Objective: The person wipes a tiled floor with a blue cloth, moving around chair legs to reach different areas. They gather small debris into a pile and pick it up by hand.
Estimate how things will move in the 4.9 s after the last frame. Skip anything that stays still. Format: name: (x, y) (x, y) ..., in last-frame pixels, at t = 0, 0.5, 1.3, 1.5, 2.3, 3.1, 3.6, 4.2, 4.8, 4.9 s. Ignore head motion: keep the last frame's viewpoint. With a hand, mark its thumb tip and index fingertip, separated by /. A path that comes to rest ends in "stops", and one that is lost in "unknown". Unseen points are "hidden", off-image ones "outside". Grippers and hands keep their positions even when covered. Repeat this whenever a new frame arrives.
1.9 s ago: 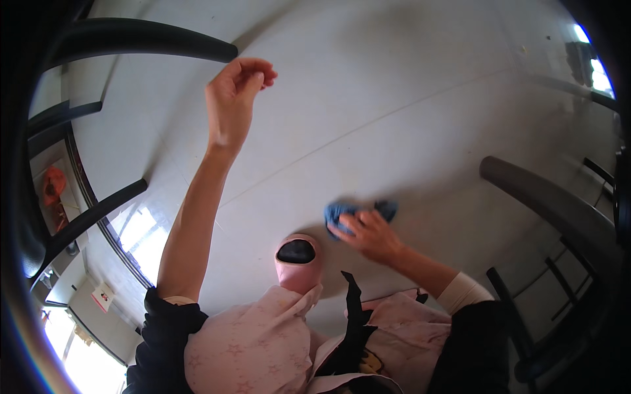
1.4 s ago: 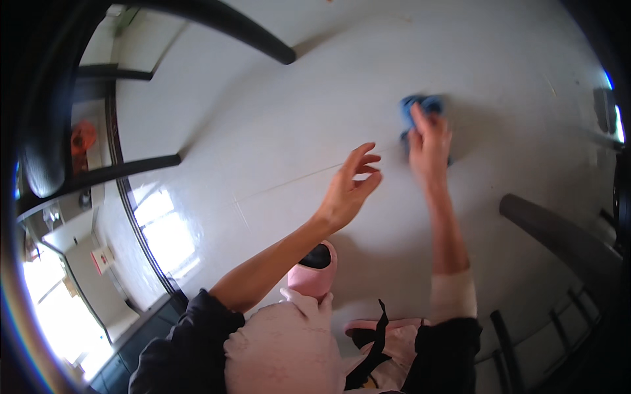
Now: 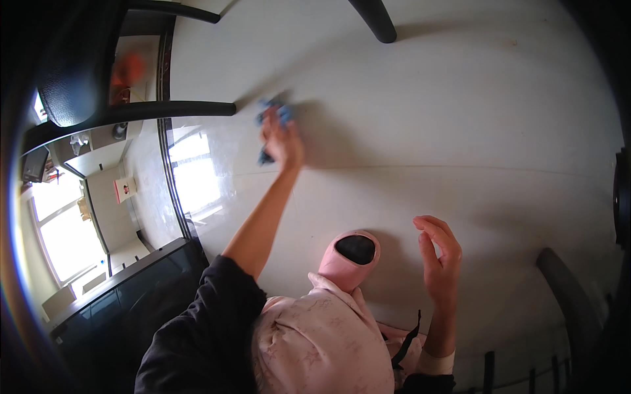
blue cloth: (275, 120) (455, 131) (365, 125) (407, 112) (382, 151) (252, 166) (256, 166) (252, 161) (261, 168) (263, 170)
left hand: (290, 123)/(276, 108) (426, 100)/(431, 112) (383, 131)/(376, 117) (398, 99)/(397, 108) (392, 128)/(377, 124) (257, 168)/(249, 161) (262, 172)/(260, 157) (257, 161)/(255, 146) (260, 164)/(261, 151) (262, 170)/(264, 156)
right hand: (426, 236)/(419, 223) (466, 246)/(462, 232) (451, 248)/(448, 237) (460, 253)/(457, 242) (460, 251)/(459, 240) (449, 239)/(446, 228) (458, 242)/(454, 232) (454, 239)/(450, 229) (457, 234)/(454, 224) (457, 235)/(454, 224)

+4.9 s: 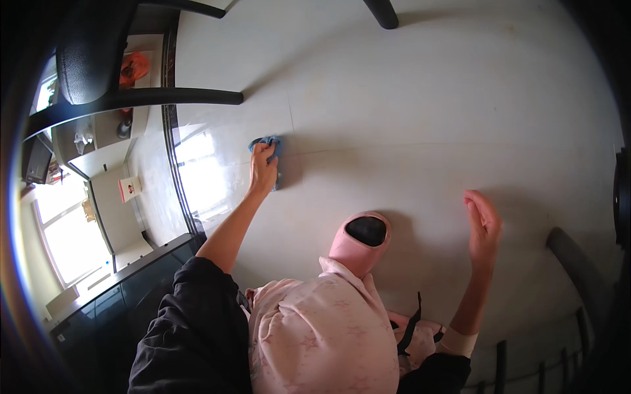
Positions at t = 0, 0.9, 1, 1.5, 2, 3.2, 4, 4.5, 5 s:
blue cloth: (269, 154) (256, 102) (254, 75) (454, 98) (402, 111) (267, 71) (339, 78) (474, 137) (527, 169)
left hand: (269, 153)/(270, 140) (268, 103)/(260, 90) (268, 73)/(262, 60) (463, 124)/(478, 113) (367, 93)/(376, 94) (282, 63)/(276, 59) (347, 86)/(340, 70) (471, 157)/(475, 137) (437, 46)/(463, 26)
right hand: (471, 202)/(466, 192) (472, 201)/(469, 193) (468, 197)/(465, 188) (468, 195)/(464, 186) (467, 204)/(476, 181) (483, 220)/(481, 211) (471, 223)/(470, 215) (482, 205)/(491, 180) (532, 176)/(532, 159)

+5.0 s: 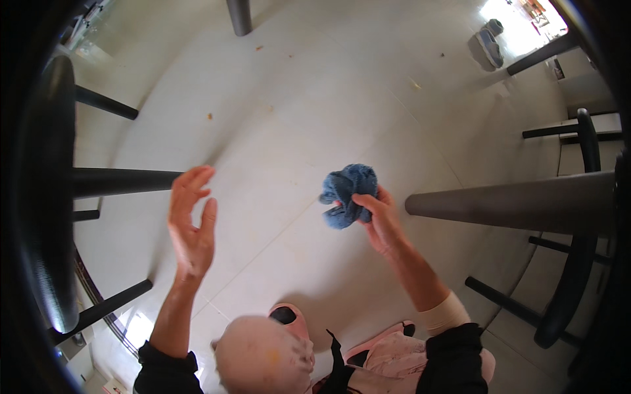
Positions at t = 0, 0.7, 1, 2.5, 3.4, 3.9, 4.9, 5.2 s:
blue cloth: (349, 194) (401, 170) (404, 115) (334, 106) (419, 127) (418, 117) (401, 187) (404, 201)
left hand: (213, 201)/(216, 173) (166, 121)/(169, 101) (144, 126)/(147, 116) (197, 197)/(195, 187) (214, 208)/(204, 195) (214, 207)/(205, 195) stops
right hand: (355, 196)/(350, 181) (401, 168)/(396, 159) (408, 108)/(404, 104) (330, 120)/(324, 104) (415, 139)/(418, 128) (430, 117)/(430, 106) (405, 193)/(406, 172) (394, 207)/(404, 196)

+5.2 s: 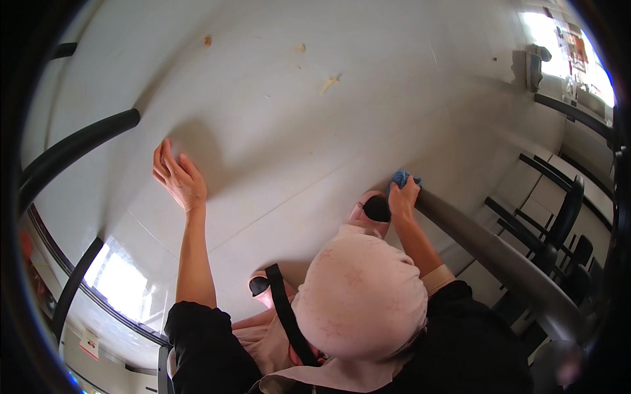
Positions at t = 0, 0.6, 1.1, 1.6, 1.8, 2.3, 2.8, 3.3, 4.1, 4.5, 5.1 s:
blue cloth: (404, 181) (347, 44) (301, 211) (258, 75) (309, 235) (243, 150) (226, 132) (176, 73) (109, 95) (186, 13) outside
left hand: (181, 154)/(168, 138) (185, 158)/(172, 140) (186, 157)/(171, 141) (184, 158)/(172, 140) (185, 154)/(171, 138) (182, 154)/(169, 138) (188, 164)/(176, 147) (188, 168)/(175, 153) (198, 168)/(182, 152) (198, 168)/(182, 152) (193, 161)/(178, 147)
right hand: (393, 184)/(406, 175) (352, 35)/(356, 18) (306, 219)/(285, 221) (282, 95)/(250, 88) (324, 246)/(311, 249) (254, 154)/(233, 163) (237, 155)/(216, 147) (185, 87)/(162, 86) (104, 103)/(110, 95) (171, 8)/(182, 6) outside

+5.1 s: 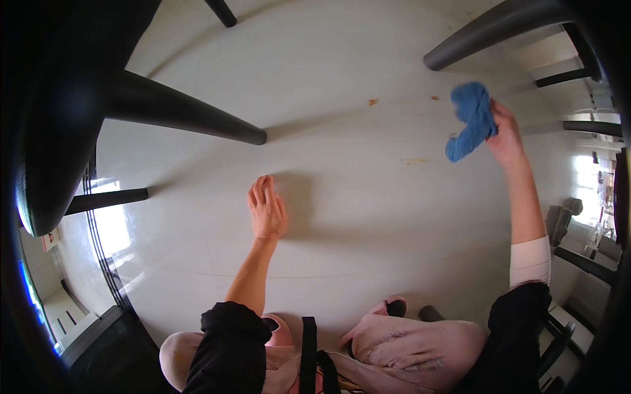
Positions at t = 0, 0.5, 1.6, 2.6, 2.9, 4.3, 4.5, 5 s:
blue cloth: (471, 119) (464, 135) (420, 181) (265, 71) (131, 55) (222, 78) (162, 117) (281, 86)
black padded chair: (64, 108) (64, 108) (67, 75) hidden hidden hidden hidden hidden
left hand: (276, 196)/(271, 176) (263, 79)/(281, 8) (71, 101)/(61, 75) (252, 63)/(266, 62) (142, 50)/(135, 53) (232, 84)/(222, 86) (173, 114)/(169, 117) (292, 104)/(286, 82)
right hand: (488, 102)/(477, 94) (478, 117)/(468, 111) (427, 168)/(422, 160) (264, 97)/(264, 68) (307, 141)/(302, 137) (330, 178)/(324, 171) (332, 177)/(326, 171) (329, 173)/(321, 168)

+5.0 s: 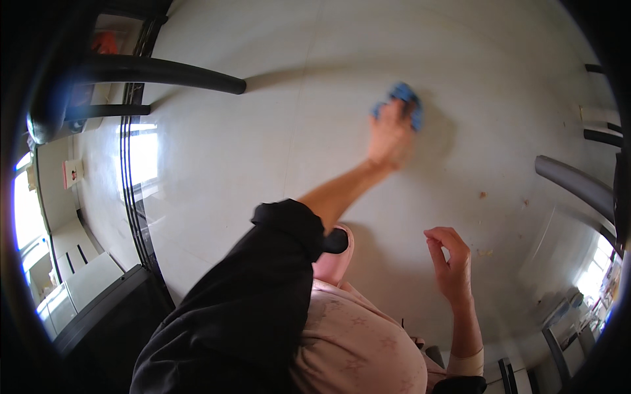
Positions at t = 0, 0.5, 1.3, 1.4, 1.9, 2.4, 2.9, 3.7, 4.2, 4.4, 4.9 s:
blue cloth: (400, 106) (328, 82) outside (178, 26) (185, 45) outside (490, 186) (475, 171) (532, 223) (558, 238) (563, 171)
left hand: (407, 132)/(408, 106) (340, 98)/(325, 87) outside/(291, 6) (215, 4)/(211, 12) (197, 39)/(183, 49) (338, 11)/outside (486, 192)/(495, 183) (468, 172)/(474, 162) (461, 99)/(468, 78) (462, 106)/(470, 81) (456, 107)/(465, 81)
right hand: (433, 241)/(429, 234) (429, 243)/(425, 236) (421, 207)/(422, 187) (407, 194)/(410, 172) (380, 204)/(384, 183) (376, 190)/(380, 177) (410, 216)/(412, 210) (456, 206)/(463, 194) (535, 223)/(536, 220) (561, 231)/(562, 233) (558, 171)/(562, 172)

